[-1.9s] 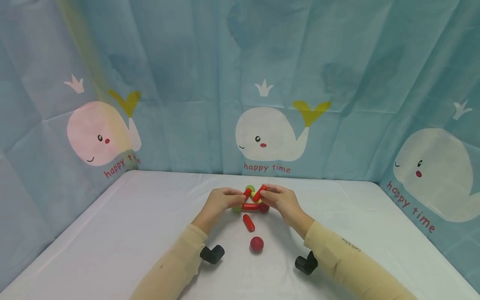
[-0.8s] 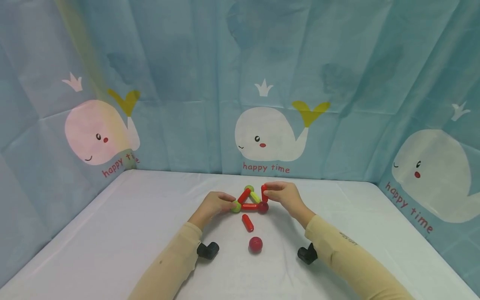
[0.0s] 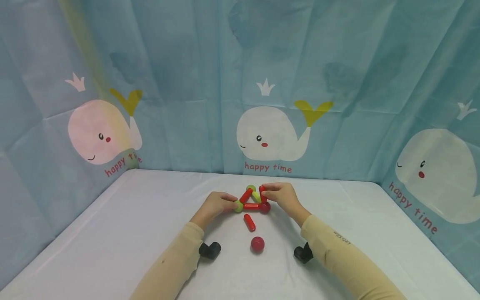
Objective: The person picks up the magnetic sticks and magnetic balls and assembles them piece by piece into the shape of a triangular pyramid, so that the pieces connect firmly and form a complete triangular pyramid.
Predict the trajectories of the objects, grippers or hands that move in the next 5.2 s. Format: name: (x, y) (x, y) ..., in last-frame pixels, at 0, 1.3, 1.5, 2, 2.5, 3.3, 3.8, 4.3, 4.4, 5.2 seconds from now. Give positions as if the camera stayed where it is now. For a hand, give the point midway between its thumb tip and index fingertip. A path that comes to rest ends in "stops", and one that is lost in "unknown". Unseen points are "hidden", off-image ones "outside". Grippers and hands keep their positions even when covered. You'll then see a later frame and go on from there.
red magnetic stick: (249, 223) (249, 223) (249, 222) (249, 223) (253, 220) (261, 202) (265, 203) stops
red magnetic stick: (246, 196) (245, 196) (245, 196) (245, 196) (245, 197) (249, 199) (252, 201) (252, 201) (252, 200) (255, 204)
left hand: (233, 204) (233, 205) (233, 205) (233, 205) (233, 208) (239, 213) (240, 211) (238, 190) (240, 191) (236, 201)
right hand: (258, 190) (246, 216) (244, 219) (243, 223) (246, 223) (257, 203) (261, 204) stops

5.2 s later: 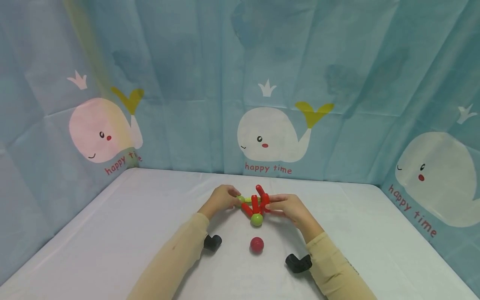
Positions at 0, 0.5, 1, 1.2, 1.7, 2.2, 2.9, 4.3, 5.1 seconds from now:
red magnetic stick: (266, 203) (268, 200) (266, 198) (265, 198) (260, 201) (255, 203) (251, 204) (247, 203) (246, 205)
left hand: (236, 201) (235, 208) (235, 210) (236, 212) (239, 201) (247, 201) stops
right hand: (262, 203) (263, 200) (262, 198) (261, 199) (257, 201) (252, 205) (256, 198) (256, 207) (254, 209)

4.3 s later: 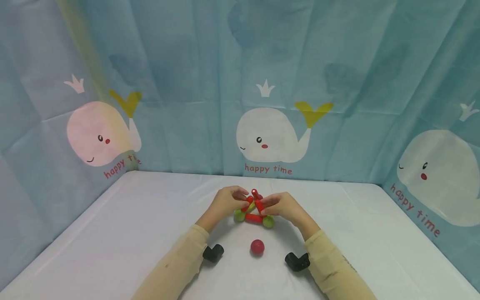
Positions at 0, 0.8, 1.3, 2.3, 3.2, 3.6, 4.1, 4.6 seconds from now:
left hand: (244, 200) (244, 200) (246, 199) (245, 205) (246, 204) (247, 203) (240, 210) (236, 217)
right hand: (256, 209) (255, 211) (255, 208) (256, 207) (255, 207) (255, 208) (260, 204) (254, 225)

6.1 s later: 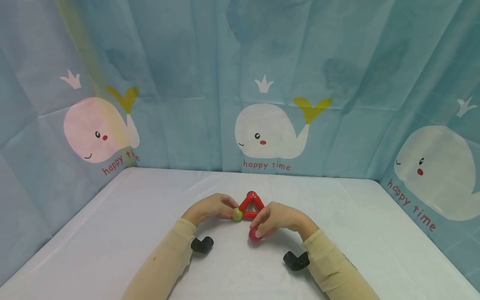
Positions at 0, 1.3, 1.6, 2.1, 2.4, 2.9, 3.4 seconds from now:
dark red magnetic ball: (255, 235) (258, 191) (256, 190) stops
right hand: (249, 233) (253, 191) (251, 188) (248, 188) stops

